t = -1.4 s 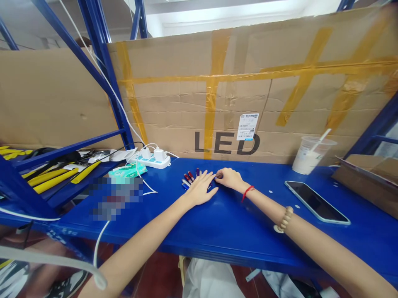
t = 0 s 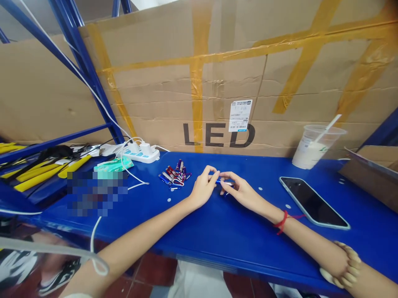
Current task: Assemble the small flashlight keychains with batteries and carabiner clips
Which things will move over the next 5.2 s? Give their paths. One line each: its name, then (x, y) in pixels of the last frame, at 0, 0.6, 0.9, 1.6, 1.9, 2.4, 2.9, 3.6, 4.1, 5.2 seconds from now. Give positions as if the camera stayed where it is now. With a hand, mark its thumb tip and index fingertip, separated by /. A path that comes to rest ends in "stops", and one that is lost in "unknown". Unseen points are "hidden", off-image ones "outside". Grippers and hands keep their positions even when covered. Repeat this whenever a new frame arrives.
blue flashlight keychain: (223, 182) (224, 181) (222, 182) (224, 186) (225, 184) (225, 183) (225, 186) (225, 184) (234, 178) (258, 173)
left hand: (220, 173)/(217, 176) (204, 160)/(210, 167) (207, 164)/(215, 171) (206, 165)/(210, 169) (207, 166)/(211, 169) (209, 168)/(212, 170) (209, 168)/(212, 171) (209, 167)/(213, 171) (197, 167)/(200, 163) (221, 186)/(223, 181)
right hand: (221, 183)/(216, 177) (222, 181)/(214, 176) (220, 182)/(213, 177) (220, 184)/(213, 185) (219, 185)/(214, 184) (220, 183)/(214, 184) (218, 187)/(215, 187) (220, 185)/(215, 183) (238, 182)/(232, 179) (224, 187)/(222, 185)

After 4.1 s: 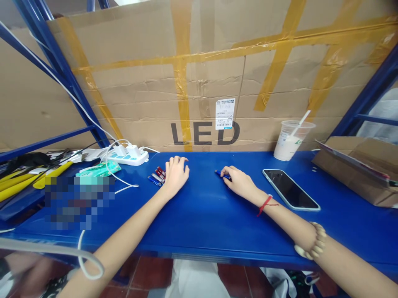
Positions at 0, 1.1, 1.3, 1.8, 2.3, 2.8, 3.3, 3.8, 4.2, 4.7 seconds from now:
blue flashlight keychain: (221, 174) (243, 167) stops
purple flashlight keychain: hidden (219, 182) (218, 177) (213, 177) (212, 174) (203, 171) (207, 176) (214, 177) (214, 177) (214, 180)
left hand: (187, 166)/(189, 162) (210, 182)/(212, 178) (209, 179)/(208, 183) (206, 170)/(204, 181) (205, 168)/(202, 179) (197, 162)/(198, 175) (204, 168)/(204, 174) (198, 164)/(201, 170) stops
right hand: (225, 178)/(220, 175) (213, 183)/(211, 182) (211, 180)/(210, 177) (208, 182)/(208, 174) (210, 177)/(206, 171) (215, 169)/(212, 164) (211, 174)/(205, 176) (211, 175)/(208, 178) (211, 176)/(207, 177) (209, 180)/(207, 182)

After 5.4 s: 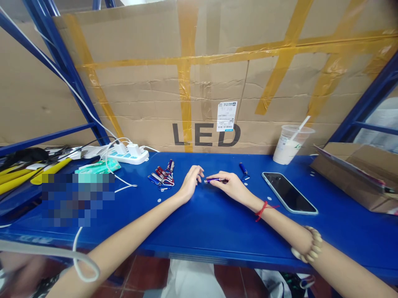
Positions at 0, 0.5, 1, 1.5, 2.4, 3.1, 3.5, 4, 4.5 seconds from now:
purple flashlight keychain: (213, 180) (214, 183) (214, 179) (214, 180) (239, 171) stops
left hand: (199, 166)/(203, 171) (200, 167)/(203, 172) (199, 167)/(203, 172) (199, 167)/(203, 172) (188, 171)/(184, 170) (203, 173)/(208, 171) (211, 178)/(212, 179) (211, 176)/(211, 171) (196, 164)/(202, 168)
right hand: (210, 181)/(206, 179) (207, 186)/(207, 185) (211, 178)/(208, 181) (213, 174)/(211, 183) (240, 173)/(239, 171) (216, 182)/(212, 181) (212, 179)/(210, 180) (212, 176)/(212, 183) (211, 178)/(213, 184)

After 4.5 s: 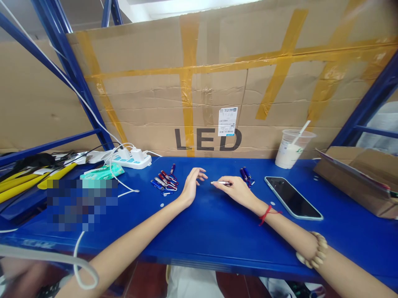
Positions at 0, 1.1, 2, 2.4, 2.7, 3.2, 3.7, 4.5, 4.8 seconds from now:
silver flashlight body: (220, 183) (205, 174) (211, 179) stops
silver carabiner clip with end cap: hidden (218, 175) (222, 181) (221, 179) (221, 179) (220, 177) (217, 185) stops
left hand: (198, 168)/(205, 172) (199, 169)/(201, 179) (214, 174)/(207, 184) (212, 180)/(210, 189) (215, 180)/(213, 185) (214, 180)/(215, 182) (214, 185)/(215, 188) (217, 180)/(215, 185) (214, 182)/(217, 184)
right hand: (213, 183)/(216, 189) (216, 179)/(213, 179) (216, 182)/(209, 177) (213, 189)/(211, 190) (216, 183)/(217, 191) (219, 180)/(216, 180) (213, 180)/(212, 185) (214, 176)/(211, 176) (214, 178)/(213, 178)

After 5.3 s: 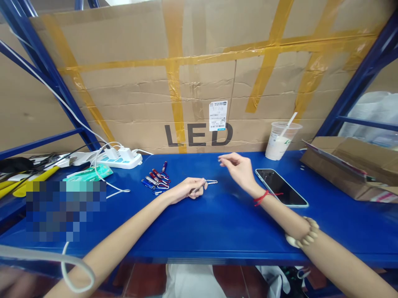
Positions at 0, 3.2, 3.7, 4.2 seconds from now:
silver flashlight body: (200, 185) (195, 173) stops
small open cardboard box: (349, 167) hidden hidden (360, 177)
left hand: (209, 178)/(207, 189) (207, 175)/(203, 173) stops

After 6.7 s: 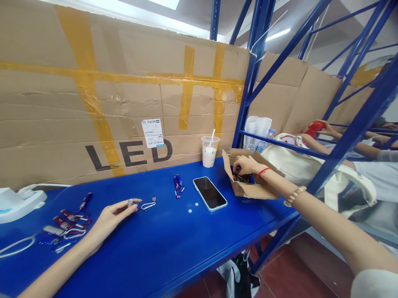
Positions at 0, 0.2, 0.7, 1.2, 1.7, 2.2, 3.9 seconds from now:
small open cardboard box: (248, 175) (248, 175) (248, 175) (248, 175) (239, 174) (244, 176) (248, 165)
left hand: (139, 204)/(140, 200) (138, 204)/(140, 199) (139, 205)/(143, 202) (136, 209)/(144, 204) (135, 210)/(144, 204) (139, 210)/(146, 204) (139, 207)/(142, 212)

